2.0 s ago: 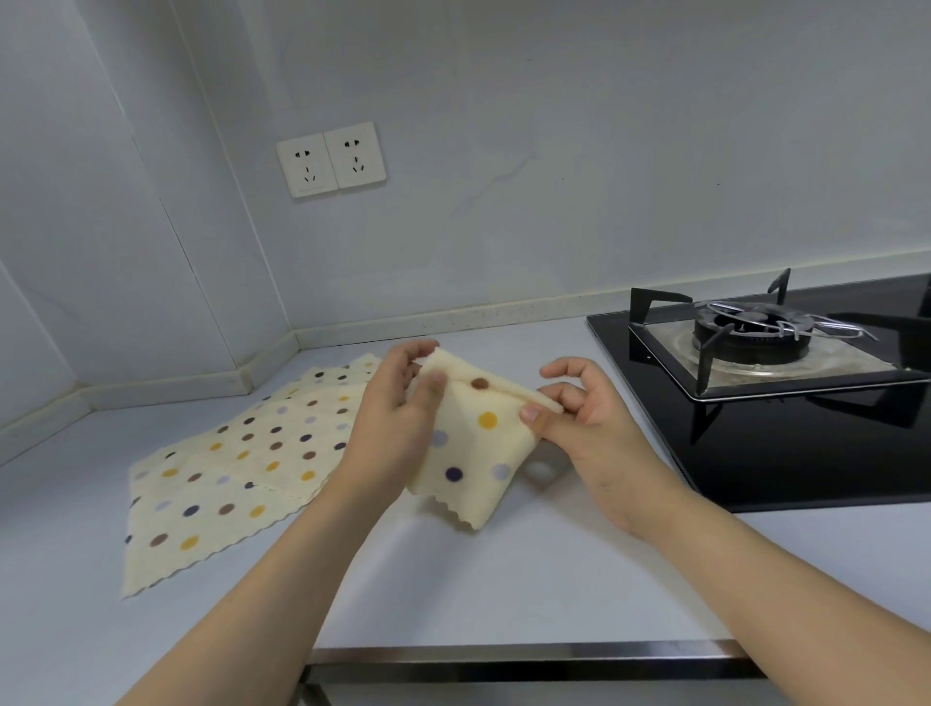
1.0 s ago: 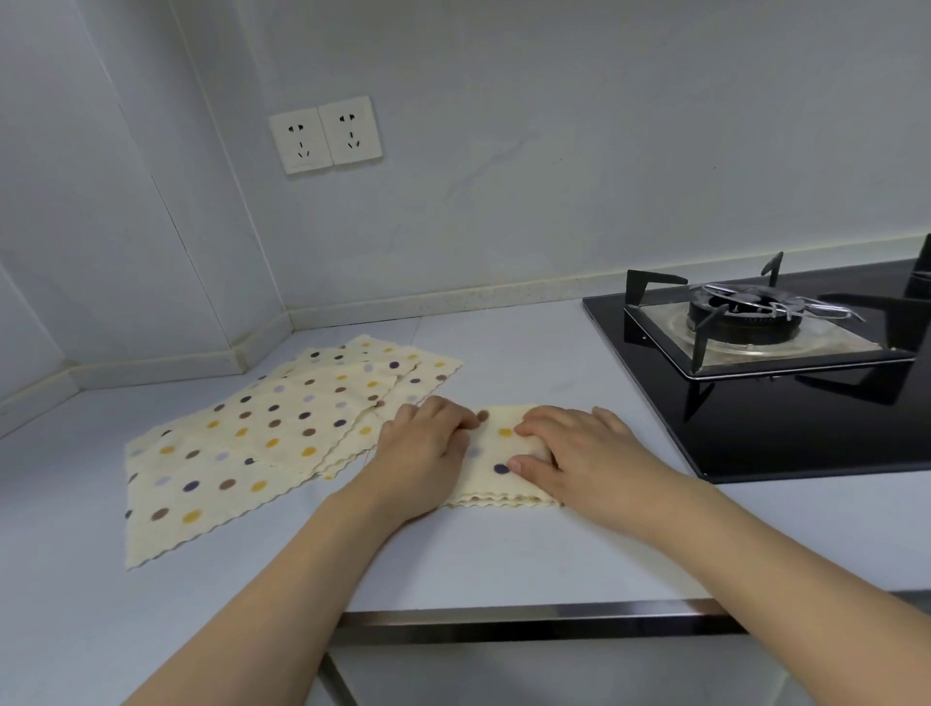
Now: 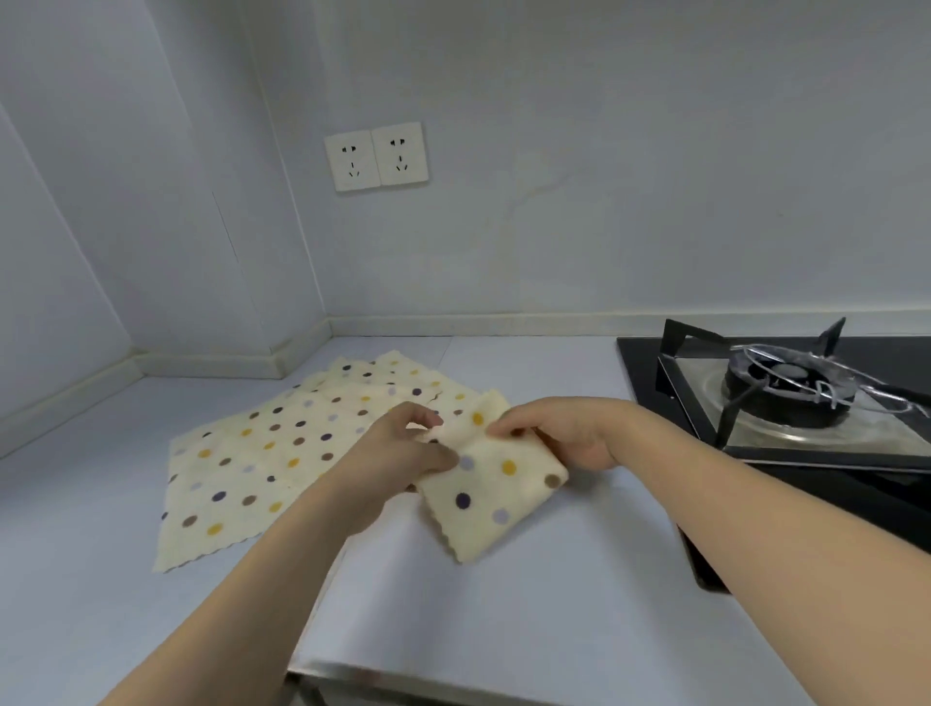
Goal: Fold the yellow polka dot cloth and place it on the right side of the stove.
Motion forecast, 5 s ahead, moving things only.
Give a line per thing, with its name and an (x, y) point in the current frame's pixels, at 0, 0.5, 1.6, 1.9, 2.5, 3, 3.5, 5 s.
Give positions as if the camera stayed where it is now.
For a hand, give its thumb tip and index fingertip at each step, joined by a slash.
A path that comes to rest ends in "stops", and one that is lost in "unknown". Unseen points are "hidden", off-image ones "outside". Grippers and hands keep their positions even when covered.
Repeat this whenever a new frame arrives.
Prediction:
yellow polka dot cloth: (490, 477) (632, 253) outside outside outside outside outside hidden
left hand: (455, 458)/(444, 430) (583, 230)/(596, 254) outside outside outside outside outside outside
right hand: (491, 439)/(483, 449) (675, 185)/(664, 222) outside outside outside outside outside outside

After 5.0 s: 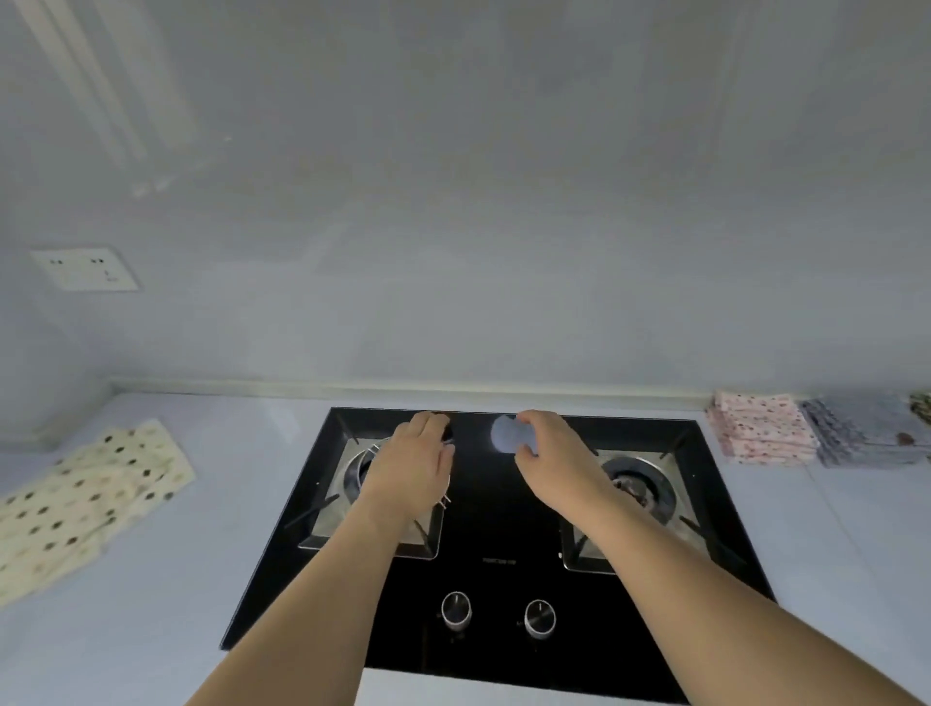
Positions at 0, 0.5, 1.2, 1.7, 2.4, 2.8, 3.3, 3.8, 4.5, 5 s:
yellow polka dot cloth: (80, 502) (80, 502) (80, 502) (92, 521) outside (98, 626) (142, 566) (144, 583) (120, 582) (128, 589)
left hand: (449, 439)/(446, 414) (232, 466)/(240, 442) (36, 529)/(37, 531) (37, 514)/(31, 530) outside outside (16, 576)/(30, 571) (27, 650)/(53, 639) outside/(2, 609) (32, 646)/(25, 634)
right hand: (519, 442)/(516, 409) (301, 460)/(303, 431) (94, 491)/(92, 478) (112, 501)/(115, 487) outside (85, 535)/(86, 536) (149, 534)/(148, 530) (186, 595)/(182, 591) (156, 603)/(167, 597) (164, 594)/(173, 593)

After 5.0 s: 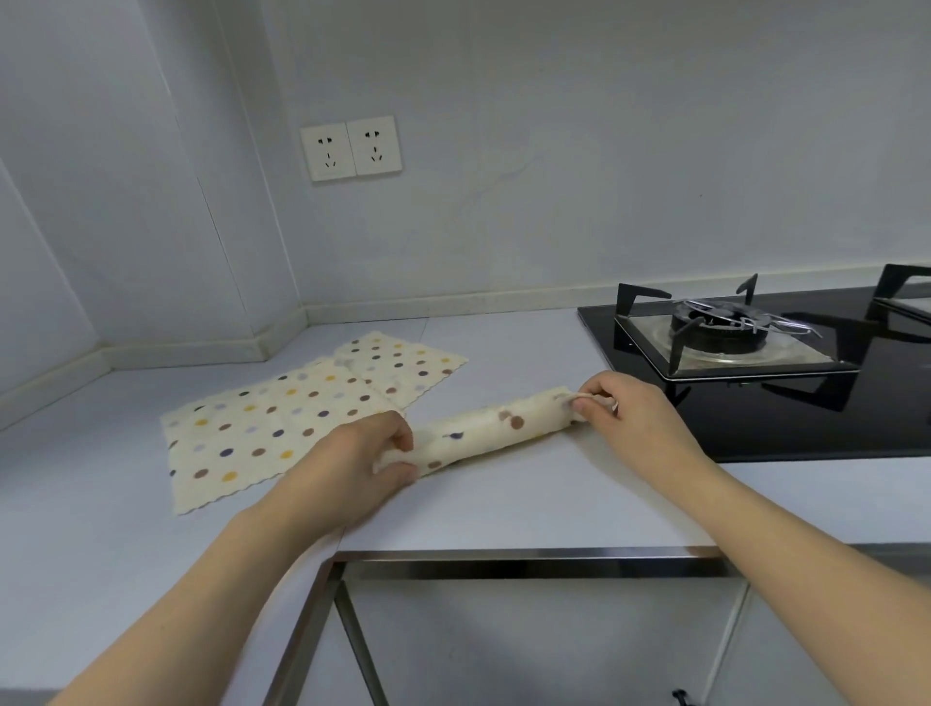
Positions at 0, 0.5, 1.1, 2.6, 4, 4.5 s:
yellow polka dot cloth: (480, 432) (489, 409) (504, 386) (471, 469) (486, 444) (490, 463)
left hand: (420, 464)/(412, 444) (391, 391)/(396, 399) (371, 348)/(376, 358) (380, 457)/(392, 440) (389, 449)/(410, 453) (396, 488)/(427, 468)
right hand: (574, 397)/(578, 403) (599, 370)/(598, 372) (615, 319)/(597, 322) (476, 397)/(499, 380) (422, 532)/(445, 506) (440, 567)/(480, 514)

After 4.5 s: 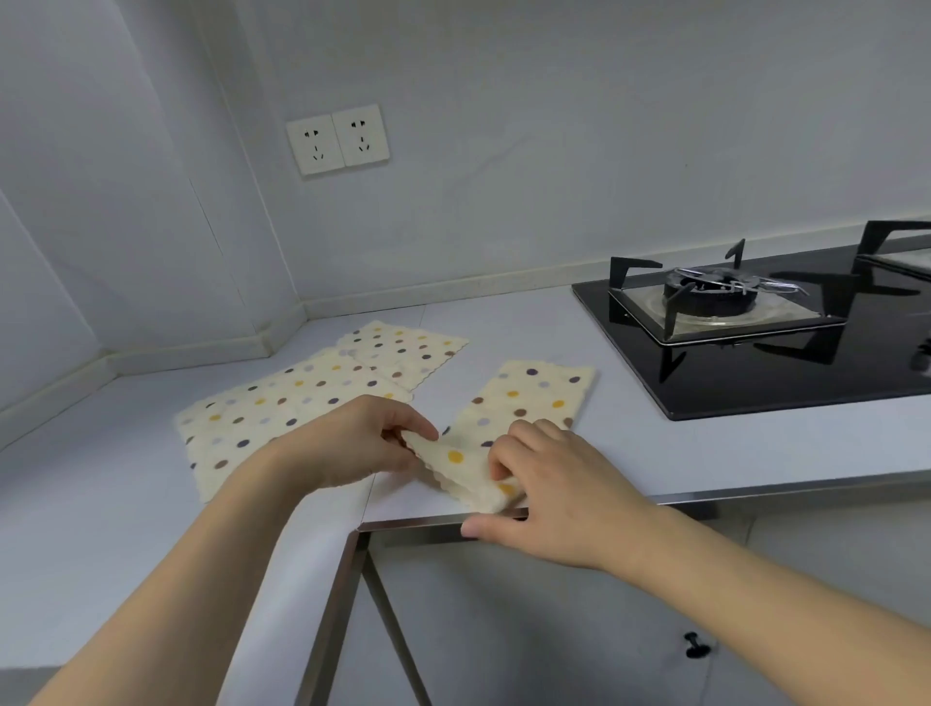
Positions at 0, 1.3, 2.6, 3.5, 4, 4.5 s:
yellow polka dot cloth: (502, 429) (531, 409) (559, 376) (572, 342) (560, 312) outside
left hand: (413, 461)/(442, 440) (457, 403)/(458, 419) (517, 362)/(515, 367) (520, 315)/(523, 328) (512, 316)/(516, 335) (609, 74)/(615, 112)
right hand: (463, 525)/(496, 477) (530, 422)/(573, 457) (565, 338)/(566, 353) (581, 299)/(579, 325) (574, 300)/(569, 331) (703, 55)/(690, 103)

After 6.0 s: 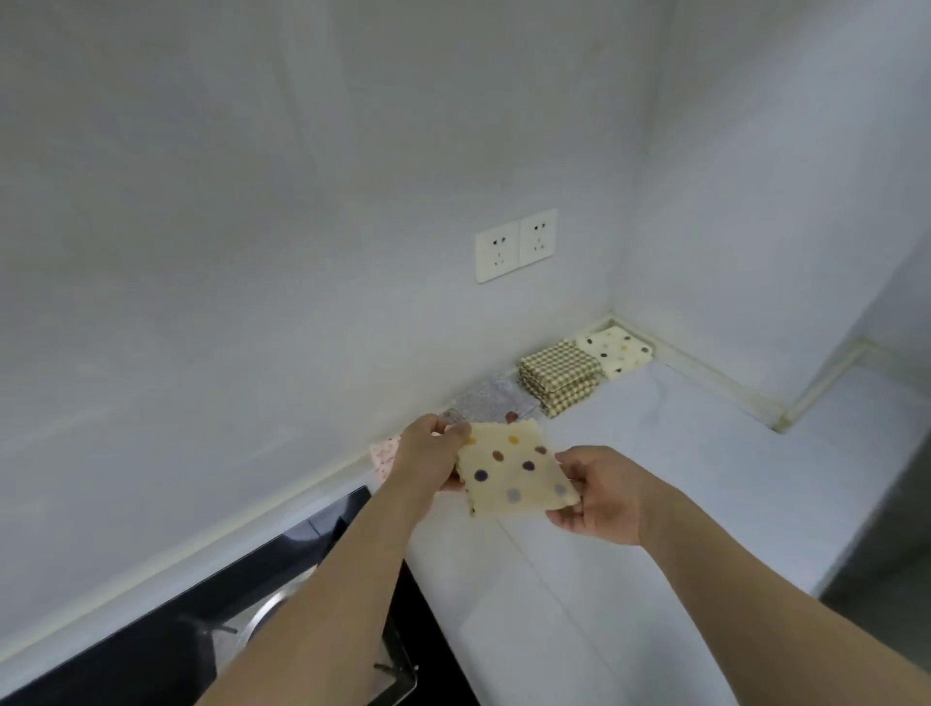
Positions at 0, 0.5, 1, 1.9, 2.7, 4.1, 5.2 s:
yellow polka dot cloth: (512, 467) (643, 316) (639, 323) (643, 330) hidden hidden hidden
left hand: (466, 423)/(459, 436) (593, 319)/(594, 320) (597, 319)/(586, 318) (474, 367)/(468, 347) outside unknown
right hand: (553, 465)/(544, 473) (681, 321)/(677, 319) (674, 329)/(667, 333) (558, 379)/(553, 357) outside/(11, 656) unknown

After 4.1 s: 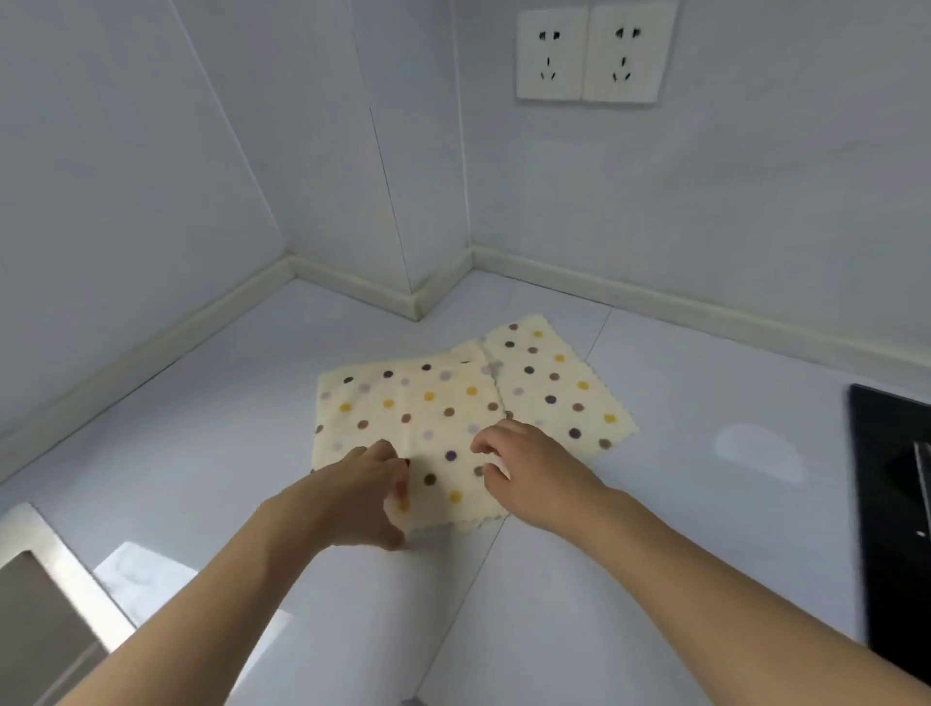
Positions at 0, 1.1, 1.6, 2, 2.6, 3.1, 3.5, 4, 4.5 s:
yellow polka dot cloth: (415, 437) (504, 540) (655, 561) (646, 545) (660, 560) (637, 543) (635, 547) (646, 581) (642, 565)
left hand: (406, 532)/(404, 494) outside (621, 551)/(614, 578) (607, 579)/(622, 567) outside (534, 656)/(532, 650) (477, 678)/(532, 683) outside (483, 680)/outside
right hand: (483, 460)/(471, 443) outside outside/(885, 620) (845, 643)/(775, 585) outside outside outside outside outside

